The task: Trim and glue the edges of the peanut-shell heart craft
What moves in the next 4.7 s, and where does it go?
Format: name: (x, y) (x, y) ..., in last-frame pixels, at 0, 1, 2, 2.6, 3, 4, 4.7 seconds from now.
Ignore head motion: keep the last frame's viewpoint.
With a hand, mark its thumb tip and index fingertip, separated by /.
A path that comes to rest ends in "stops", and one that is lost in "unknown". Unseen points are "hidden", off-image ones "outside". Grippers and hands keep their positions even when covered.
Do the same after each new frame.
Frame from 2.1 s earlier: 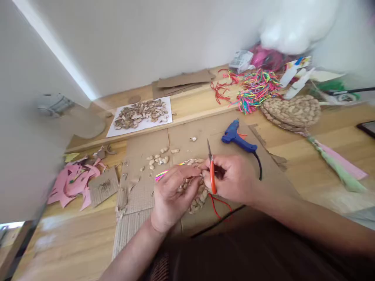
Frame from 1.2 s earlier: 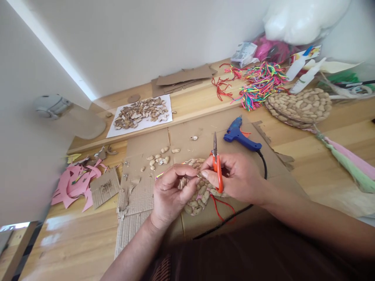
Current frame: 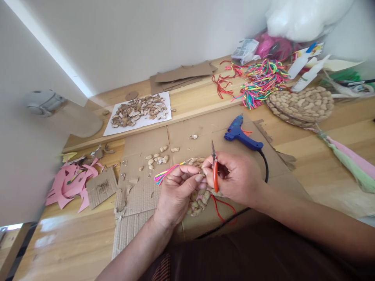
red-handled scissors: (215, 167) (220, 148) (221, 158) (220, 159) (219, 158) (218, 163) (216, 164)
left hand: (201, 176)/(197, 173) (222, 195)/(229, 189) (204, 171)/(202, 164) (205, 175)/(203, 169) (201, 176)/(203, 170) (199, 186)/(212, 176) (199, 181)/(207, 174)
right hand: (207, 172)/(207, 173) (212, 155)/(208, 153) (206, 170)/(207, 170) (209, 175)/(209, 172) (206, 175)/(206, 171) (205, 183)/(208, 176) (209, 182)/(206, 175)

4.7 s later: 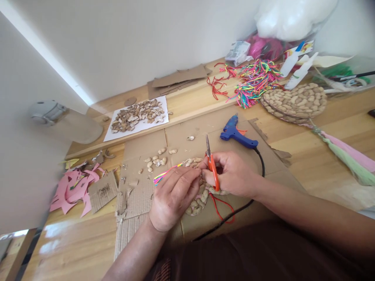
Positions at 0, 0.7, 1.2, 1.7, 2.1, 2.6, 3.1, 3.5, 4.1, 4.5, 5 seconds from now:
red-handled scissors: (212, 163) (211, 162) (216, 159) (212, 185) (211, 184) (212, 184) (209, 183) (213, 171) (213, 169) (212, 160) (211, 158)
small peanut shell piece: hidden (200, 172) (191, 167) (173, 161) (182, 164) (183, 166) (182, 165) (187, 178) (197, 175) (199, 173) (191, 168)
left hand: (195, 180)/(202, 173) (200, 175)/(196, 171) (189, 173)/(187, 165) (173, 165)/(169, 160) (180, 171)/(178, 163) (183, 171)/(181, 164) (181, 170)/(180, 165) (187, 181)/(188, 179) (200, 179)/(198, 173) (197, 179)/(198, 172) (188, 175)/(186, 168)
right hand: (205, 181)/(202, 174) (206, 177)/(203, 174) (200, 170)/(202, 170) (203, 184)/(219, 216) (201, 175)/(217, 215) (202, 177)/(219, 216) (199, 191)/(216, 196) (203, 177)/(209, 177) (202, 179)/(202, 179) (197, 173)/(201, 172) (195, 169)/(198, 174)

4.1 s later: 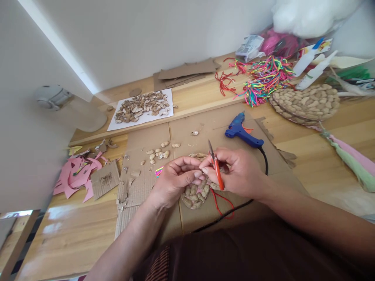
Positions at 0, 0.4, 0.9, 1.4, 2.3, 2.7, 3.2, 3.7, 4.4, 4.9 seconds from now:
red-handled scissors: (217, 165) (217, 155) (217, 152) (206, 180) (206, 179) (211, 170) (213, 164) (212, 161) (211, 160) (212, 158)
small peanut shell piece: (201, 169) (203, 168) (195, 162) (187, 161) (187, 162) (185, 162) (189, 164) (199, 168) (200, 168) (199, 164)
left hand: (203, 174)/(201, 168) (200, 173)/(202, 167) (192, 169)/(189, 161) (184, 166)/(181, 160) (185, 167)/(183, 162) (184, 167)/(180, 163) (188, 169)/(186, 166) (195, 172)/(198, 168) (199, 171)/(203, 166) (195, 169)/(197, 166)
right hand: (205, 174)/(205, 174) (201, 167)/(205, 167) (200, 163)/(202, 168) (199, 191)/(215, 190) (200, 187)/(217, 192) (201, 178)/(213, 186) (199, 179)/(205, 177) (199, 175)/(201, 173) (200, 176)/(205, 171) (197, 172)/(203, 169)

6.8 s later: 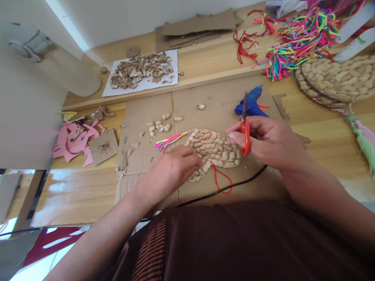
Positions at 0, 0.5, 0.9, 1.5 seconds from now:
red-handled scissors: (246, 127) (292, 113) (305, 120) (311, 116)
left hand: (201, 166)/(202, 168) (199, 167)/(197, 172) (195, 167)/(200, 172) (197, 154)/(195, 155)
right hand: (228, 136)/(226, 136) (280, 122)/(281, 123) (303, 125)/(310, 134) (228, 153)/(221, 143)

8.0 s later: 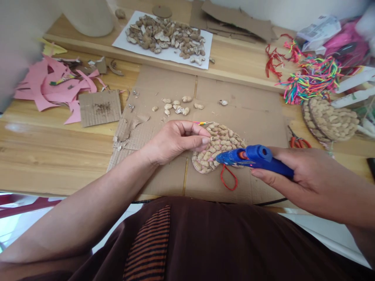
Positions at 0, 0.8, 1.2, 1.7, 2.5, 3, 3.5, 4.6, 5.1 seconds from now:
blue hot glue gun: (257, 158) (253, 153) (251, 154) (275, 148) (263, 131) (265, 136) stops
left hand: (210, 140)/(208, 138) (210, 142)/(208, 139) (211, 142)/(209, 139) (213, 144)/(210, 143) (217, 158)/(212, 162) unknown
right hand: (255, 174)/(263, 175) (253, 169)/(251, 163) (252, 170)/(257, 167) (272, 167)/(276, 169) (266, 146)/(270, 126) (239, 161)/(235, 162) (223, 165)/(217, 165) (225, 166)/(217, 171) (229, 167)/(219, 169)

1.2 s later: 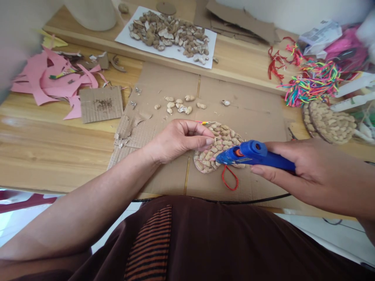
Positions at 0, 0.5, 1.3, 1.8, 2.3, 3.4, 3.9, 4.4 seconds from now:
blue hot glue gun: (254, 155) (278, 150) (265, 132) (267, 137) stops
left hand: (214, 142)/(212, 139) (216, 144)/(212, 142) (219, 158)/(214, 162) unknown
right hand: (255, 170)/(259, 168) (274, 168)/(277, 170) (267, 147)/(271, 127) (241, 162)/(237, 162) (225, 166)/(218, 165) (227, 166)/(219, 171) (230, 167)/(221, 169) (226, 170)/(216, 168)

